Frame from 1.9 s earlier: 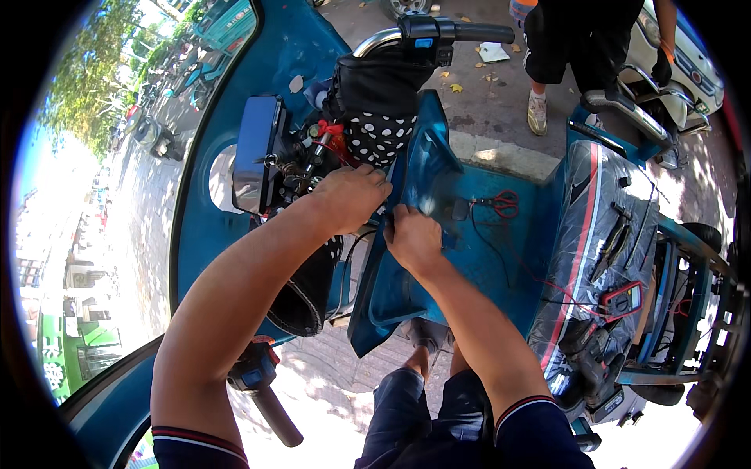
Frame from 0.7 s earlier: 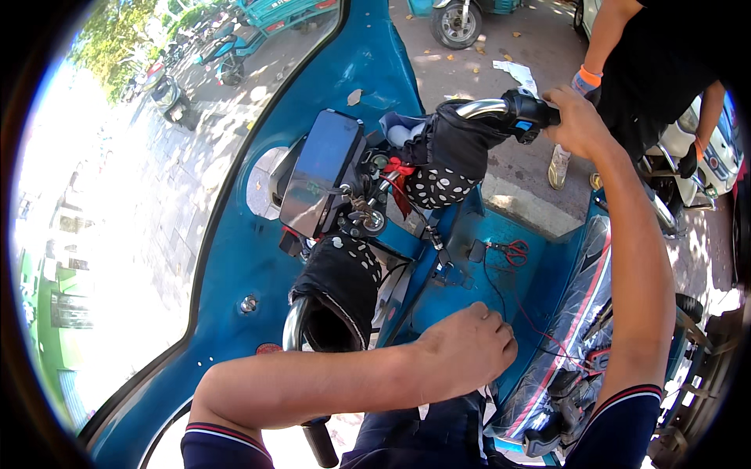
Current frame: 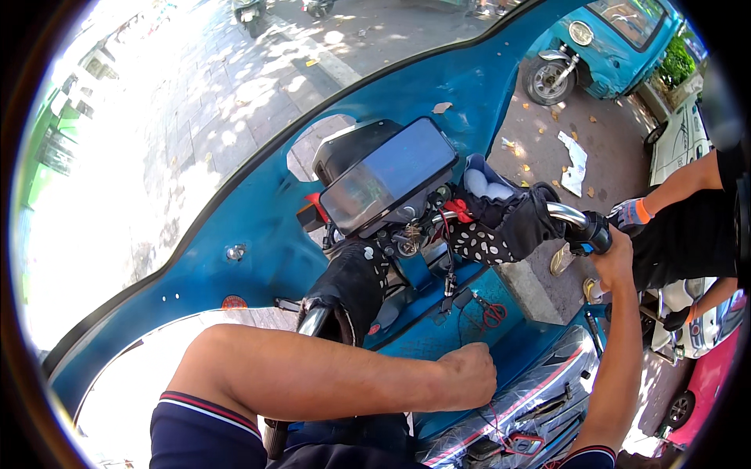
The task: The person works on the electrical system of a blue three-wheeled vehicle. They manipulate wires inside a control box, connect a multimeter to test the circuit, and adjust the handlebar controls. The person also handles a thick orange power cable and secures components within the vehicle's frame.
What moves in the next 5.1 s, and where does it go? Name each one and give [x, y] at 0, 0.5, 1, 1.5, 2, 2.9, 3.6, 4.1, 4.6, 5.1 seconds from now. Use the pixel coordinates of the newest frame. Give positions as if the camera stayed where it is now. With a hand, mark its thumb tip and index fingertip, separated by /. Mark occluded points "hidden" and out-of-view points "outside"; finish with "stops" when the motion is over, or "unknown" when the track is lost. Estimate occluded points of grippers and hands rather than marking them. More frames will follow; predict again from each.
black throttle grip: [606, 240] [607, 237] [601, 240] [599, 248] [601, 250] [604, 254] [601, 254] [598, 252] [602, 254] [613, 257]
left hand: [465, 387]/[466, 379] [467, 385]/[470, 378] [460, 381]/[474, 370] [453, 376]/[471, 366] [454, 375]/[468, 365] [440, 354]/[451, 345] [440, 345]/[448, 338] [436, 341]/[448, 332] [440, 342]/[453, 333] [437, 345]/[443, 339]
right hand: [592, 250]/[593, 228] [597, 245]/[599, 226] [587, 242]/[591, 219] [581, 245]/[585, 229] [584, 241]/[587, 227] [574, 264]/[588, 226] [574, 259]/[582, 227] [577, 248]/[587, 229] [584, 249]/[592, 228] [575, 265]/[594, 227]

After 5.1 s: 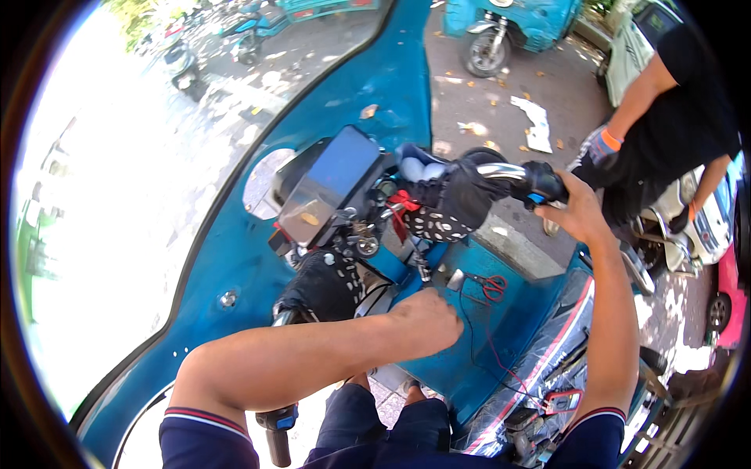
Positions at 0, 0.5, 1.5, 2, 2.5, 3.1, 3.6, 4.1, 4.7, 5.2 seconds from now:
black throttle grip: [566, 191] [615, 275] hidden hidden hidden hidden hidden hidden hidden hidden
left hand: [424, 335]/[428, 328] [414, 341]/[441, 320] [577, 360]/[582, 360] [559, 367]/[563, 369] [527, 422]/[544, 415] outside outside outside outside outside
right hand: [533, 214]/[540, 171] [595, 363]/[660, 341] [586, 363]/[587, 361] [564, 373]/[565, 371] [542, 446]/[540, 441] outside unknown

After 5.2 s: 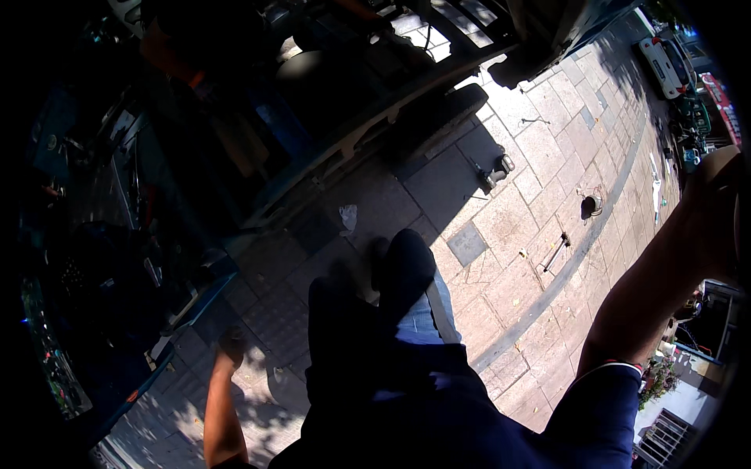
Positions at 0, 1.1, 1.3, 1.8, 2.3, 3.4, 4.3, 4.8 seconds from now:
thick orange power cable: hidden [407, 41] [407, 41] [427, 47] [455, 58] [458, 70] stops
left hand: [257, 328]/[254, 323] [434, 82]/[428, 70] [434, 72]/[429, 64] [437, 59]/[431, 54] [450, 56]/[447, 43] [461, 71]/[460, 62] [467, 63]/[460, 56] [467, 63]/[459, 55]

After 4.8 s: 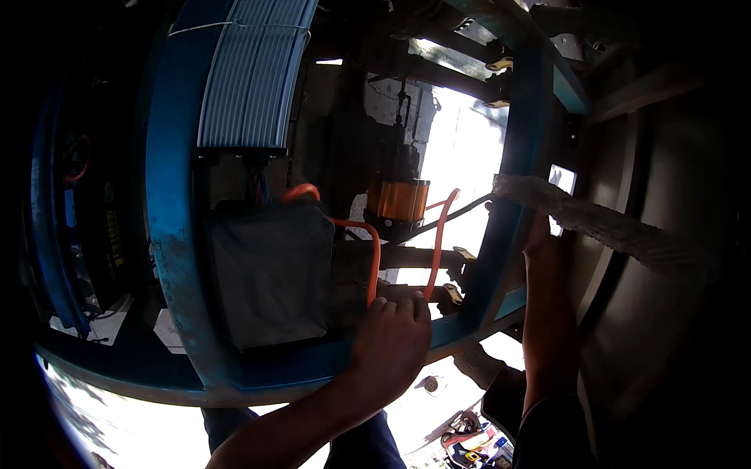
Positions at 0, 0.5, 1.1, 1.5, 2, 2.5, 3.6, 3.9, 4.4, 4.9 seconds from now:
thick orange power cable: [397, 310] [399, 296] [416, 209] [433, 124] [447, 27] [422, 24] outside outside outside [462, 19]
left hand: [410, 331]/[418, 296] [411, 325]/[425, 285] [432, 246]/[454, 219] [421, 136]/[432, 114] outside outside [315, 83]/[333, 47] [308, 74]/[338, 49] [302, 68]/[334, 42] [301, 65]/[337, 42]
right hand: [536, 191]/[502, 184] [529, 243]/[516, 240] [488, 216]/[476, 202] [486, 142]/[479, 130] [395, 66]/[390, 65] [394, 36]/[384, 42] outside/[353, 1] outside [396, 91]/[403, 83] [461, 95]/[501, 89]

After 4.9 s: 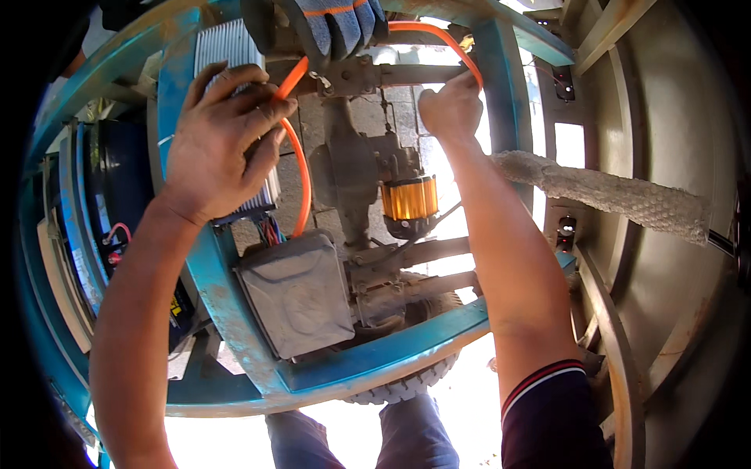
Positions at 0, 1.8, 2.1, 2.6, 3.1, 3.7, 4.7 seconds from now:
thick orange power cable: [390, 27] hidden [319, 132] [322, 126] [312, 115] [320, 92] [331, 95]
right hand: [432, 87]/[469, 68] [504, 170]/[496, 167] [505, 169]/[495, 162] [490, 189]/[494, 174] [482, 193]/[496, 173] [471, 189]/[492, 168] [467, 188]/[478, 168]

